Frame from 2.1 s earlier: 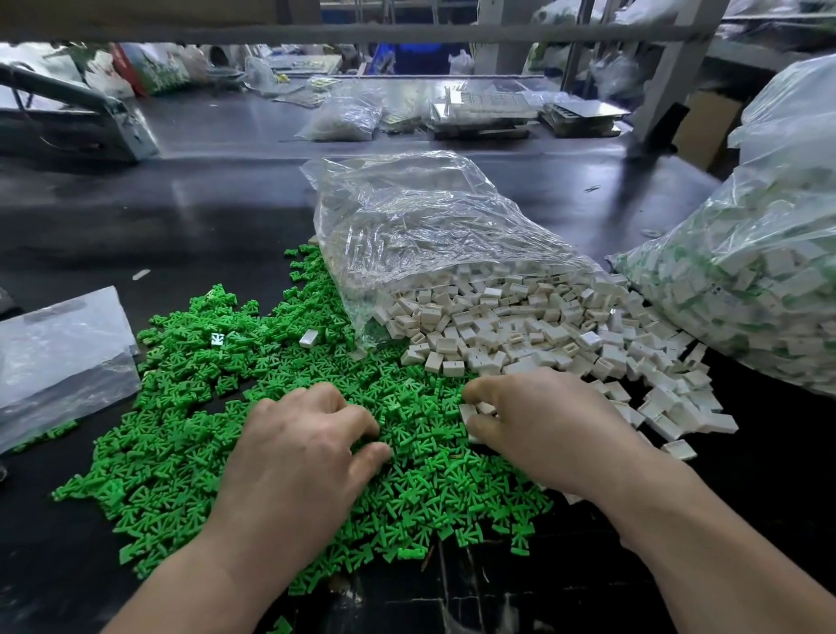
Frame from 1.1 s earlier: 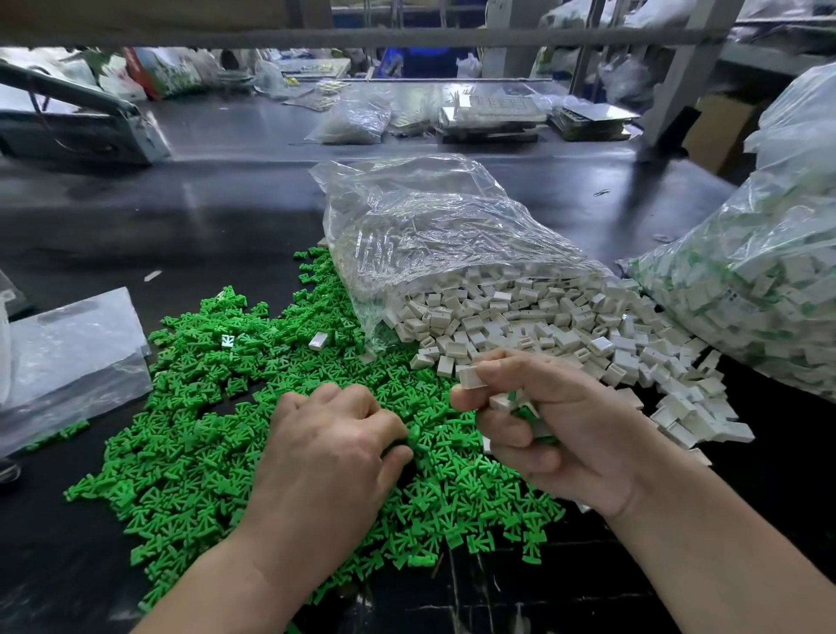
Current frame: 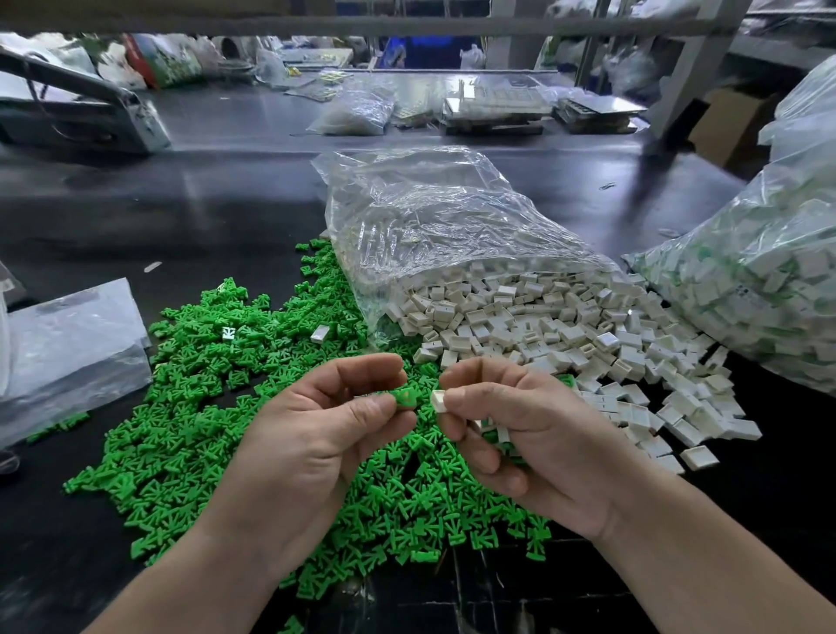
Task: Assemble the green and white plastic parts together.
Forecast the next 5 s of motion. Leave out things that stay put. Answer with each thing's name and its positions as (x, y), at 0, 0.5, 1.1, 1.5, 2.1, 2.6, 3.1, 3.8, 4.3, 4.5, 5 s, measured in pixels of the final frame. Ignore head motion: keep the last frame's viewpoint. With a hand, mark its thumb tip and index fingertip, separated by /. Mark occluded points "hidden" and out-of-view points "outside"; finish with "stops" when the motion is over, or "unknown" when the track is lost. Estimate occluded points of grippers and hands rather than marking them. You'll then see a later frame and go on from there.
white plastic cap: (439, 400) (421, 406) (421, 402) (422, 399) (421, 401) (412, 406) (470, 381) (556, 343) hidden hidden hidden
green plastic clip: (405, 397) (411, 394) (415, 399) (411, 397) (409, 402) (402, 408) (464, 386) (549, 356) hidden hidden hidden
white plastic cap: (502, 404) (502, 404) (502, 404) (502, 404) (502, 404) (502, 404) (502, 404) (502, 404) (502, 404) (496, 401) (500, 364)
handful of assembled green and white parts: (496, 435) (480, 453) hidden hidden hidden hidden hidden (566, 390) hidden hidden hidden
left hand: (389, 406)/(403, 370) (404, 404)/(405, 374) (405, 404)/(407, 395) (401, 394)/(404, 400) (415, 404)/(448, 378) (411, 407)/(434, 387) (424, 429)/(428, 403) (367, 375)/(382, 370) (403, 457)/(367, 429) (394, 454)/(381, 440) (385, 393)/(385, 398)
right hand: (442, 408)/(438, 393) (419, 401)/(410, 411) (423, 396)/(429, 423) (422, 398)/(420, 416) (426, 391)/(426, 429) (417, 398)/(409, 422) (412, 406)/(418, 434) (547, 328)/(527, 340) (507, 390)/(493, 371) (499, 390)/(482, 372) (515, 353)/(507, 376)

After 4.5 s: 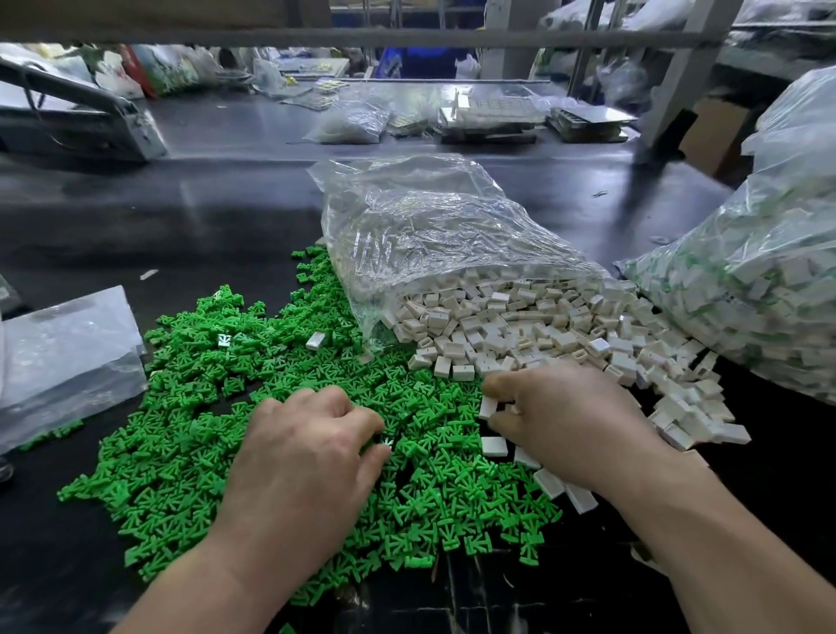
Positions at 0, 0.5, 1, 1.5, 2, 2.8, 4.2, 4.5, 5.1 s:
white plastic cap: (489, 407) (492, 370) (478, 375) (450, 410) (457, 414) (429, 408) (411, 412) (439, 398) (495, 370)
green plastic clip: hidden hidden hidden (415, 400) (418, 398) (415, 394) hidden hidden (479, 364)
handful of assembled green and white parts: hidden hidden (518, 409) (494, 439) (496, 442) (488, 455) (477, 471) (469, 474) (521, 419)
left hand: (388, 459)/(375, 446) (379, 398)/(379, 404) (404, 414)/(419, 370) (417, 419)/(426, 401) (412, 419)/(418, 397) (405, 410)/(417, 400) (416, 416)/(440, 397) (422, 426)/(430, 403) (399, 392)/(410, 363)
right hand: (492, 395)/(476, 378) (507, 358)/(500, 381) (475, 376)/(473, 376) (435, 403)/(437, 389) (431, 398)/(429, 394) (411, 429)/(409, 414) (416, 417)/(389, 431) (409, 412)/(401, 432) (476, 368)/(488, 384)

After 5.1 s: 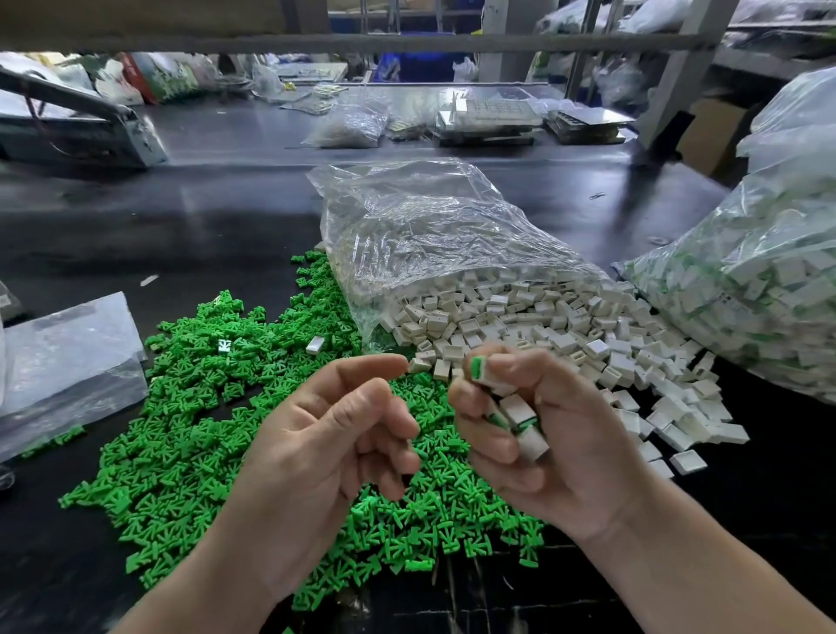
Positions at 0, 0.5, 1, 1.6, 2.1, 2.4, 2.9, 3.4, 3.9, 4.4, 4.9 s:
white plastic cap: (491, 374) (436, 411) (501, 385) hidden hidden hidden hidden hidden hidden hidden hidden
green plastic clip: (477, 367) (423, 411) (485, 385) hidden hidden hidden hidden hidden hidden hidden hidden
white plastic cap: hidden hidden hidden (491, 443) (499, 440) (485, 415) (479, 383) (448, 409) (457, 394) (454, 399) (430, 408)
green plastic clip: hidden hidden hidden hidden hidden hidden (407, 394) (421, 403) stops
handful of assembled green and white parts: (519, 422) (484, 460) (521, 426) hidden hidden hidden (525, 420) (496, 444) (504, 427) (502, 436) (478, 444)
left hand: (397, 396)/(408, 367) (435, 431)/(430, 404) (416, 416)/(413, 389) (407, 475)/(392, 446) (398, 438)/(394, 436) (409, 439)/(407, 440) (423, 419)/(404, 406) (417, 424)/(420, 412) (412, 428)/(410, 416) (418, 420)/(413, 407) (409, 416)/(410, 414)
right hand: (474, 372)/(486, 387) (431, 410)/(436, 432) (479, 386)/(479, 393) (478, 432)/(471, 427) (486, 428)/(475, 414) (478, 404)/(487, 416) (486, 385)/(468, 388) (437, 395)/(417, 409) (456, 397)/(433, 390) (457, 408)/(434, 391) (427, 396)/(437, 410)

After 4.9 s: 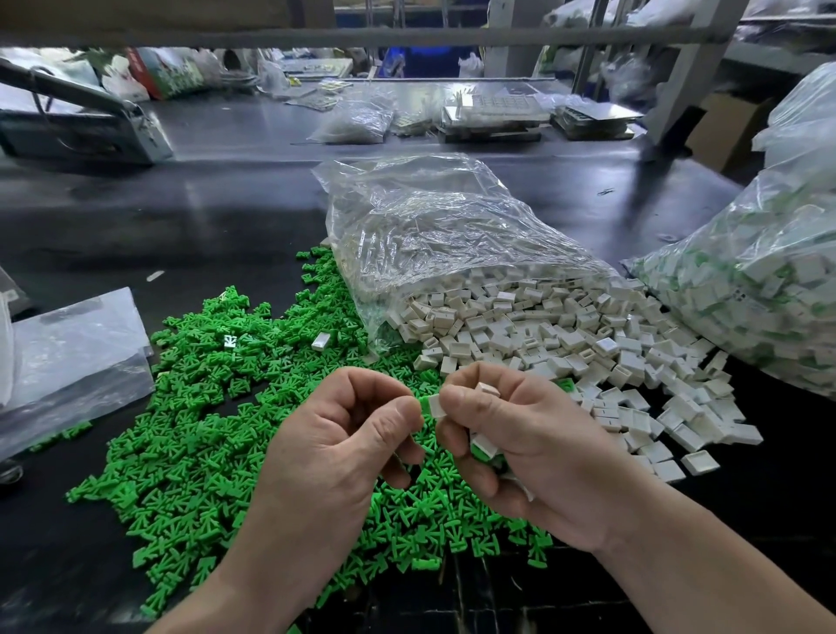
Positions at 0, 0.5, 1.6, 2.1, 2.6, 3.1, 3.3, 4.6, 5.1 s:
white plastic cap: (438, 407) (429, 405) (407, 430) hidden hidden hidden hidden hidden hidden
handful of assembled green and white parts: (487, 443) (480, 447) (462, 478) (467, 481) (479, 461) (567, 378) (562, 383) (521, 425) (512, 430)
left hand: (417, 414)/(418, 412) (423, 409)/(415, 412) (413, 415)/(429, 405) (420, 424)/(427, 407) (427, 406)/(448, 386) (397, 400)/(412, 393) (401, 418)/(405, 385) (395, 408)/(395, 410) (395, 406)/(397, 366)
right hand: (435, 394)/(445, 408) (434, 396)/(439, 411) (410, 406)/(410, 445) (411, 403)/(411, 443) (428, 396)/(431, 439) (528, 335)/(520, 322) (514, 360)/(512, 327) (482, 380)/(470, 381) (464, 390)/(455, 397)

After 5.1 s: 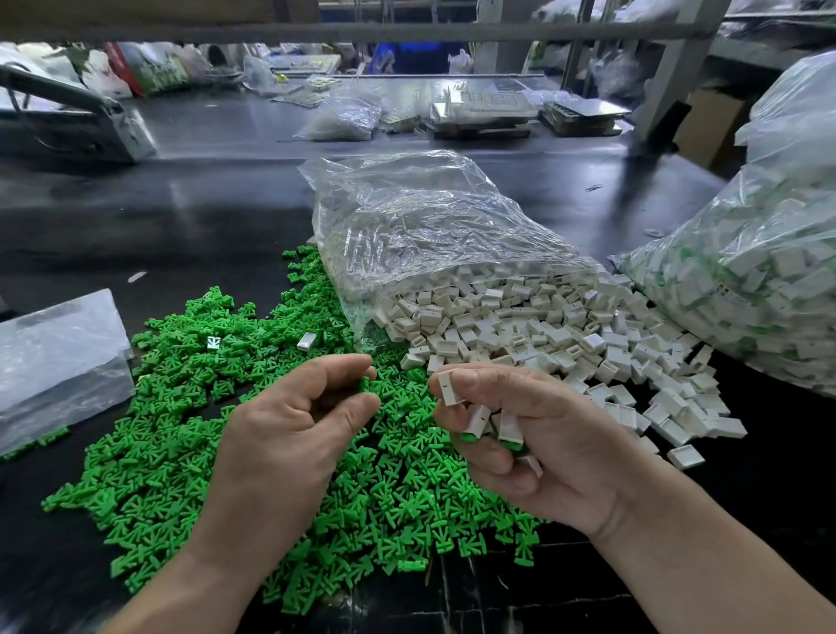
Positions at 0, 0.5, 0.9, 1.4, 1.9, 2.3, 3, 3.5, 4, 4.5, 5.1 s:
white plastic cap: (449, 388) (453, 392) (432, 396) (421, 394) (421, 410) (417, 410) (402, 422) (396, 417) (398, 421) (393, 415) (396, 409)
green plastic clip: hidden (370, 388) (393, 409) (410, 405) (401, 405) (398, 409) (391, 422) (380, 418) (384, 423) (376, 416) hidden
handful of assembled green and white parts: (496, 429) (493, 430) (485, 438) (471, 443) (469, 457) (469, 458) (467, 474) stops
left hand: (379, 406)/(380, 366) (387, 411)/(384, 368) (410, 432)/(408, 407) (406, 418)/(414, 398) (402, 425)/(404, 399) (409, 437)/(413, 406) (394, 420)/(433, 400) (376, 397)/(426, 394) (375, 406)/(428, 392) (367, 398)/(428, 387) (387, 399)/(427, 374)
right hand: (448, 389)/(439, 397) (450, 402)/(437, 389) (431, 400)/(434, 407) (422, 395)/(418, 403) (415, 409)/(414, 422) (411, 407)/(409, 423) (404, 424)/(379, 430) (400, 419)/(369, 413) (400, 420)/(370, 420) (396, 416)/(364, 423) (396, 407)/(387, 443)

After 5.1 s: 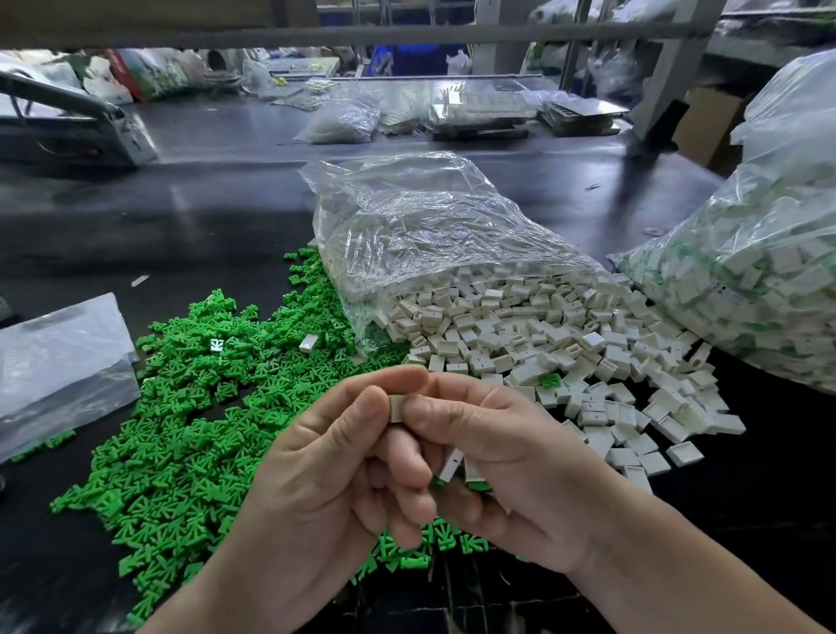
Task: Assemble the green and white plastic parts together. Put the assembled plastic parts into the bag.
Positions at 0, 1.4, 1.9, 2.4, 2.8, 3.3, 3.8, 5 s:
white plastic cap: (397, 408) (413, 414) (527, 281) hidden hidden hidden hidden hidden
green plastic clip: hidden (398, 414) (509, 281) hidden hidden hidden hidden hidden
handful of assembled green and white parts: (462, 469) (466, 468) (559, 356) outside hidden hidden hidden hidden
left hand: (388, 398)/(427, 374) (397, 424)/(396, 428) (403, 430)/(401, 419) (426, 454)/(418, 436) (432, 443)/(411, 421) (428, 470)/(371, 355) (436, 490)/(406, 368) (374, 446)/(383, 407)
right hand: (397, 406)/(388, 441) (403, 410)/(413, 432) (514, 287)/(526, 303) outside outside (543, 396)/(563, 269) (462, 421)/(481, 332) (459, 364)/(442, 341)

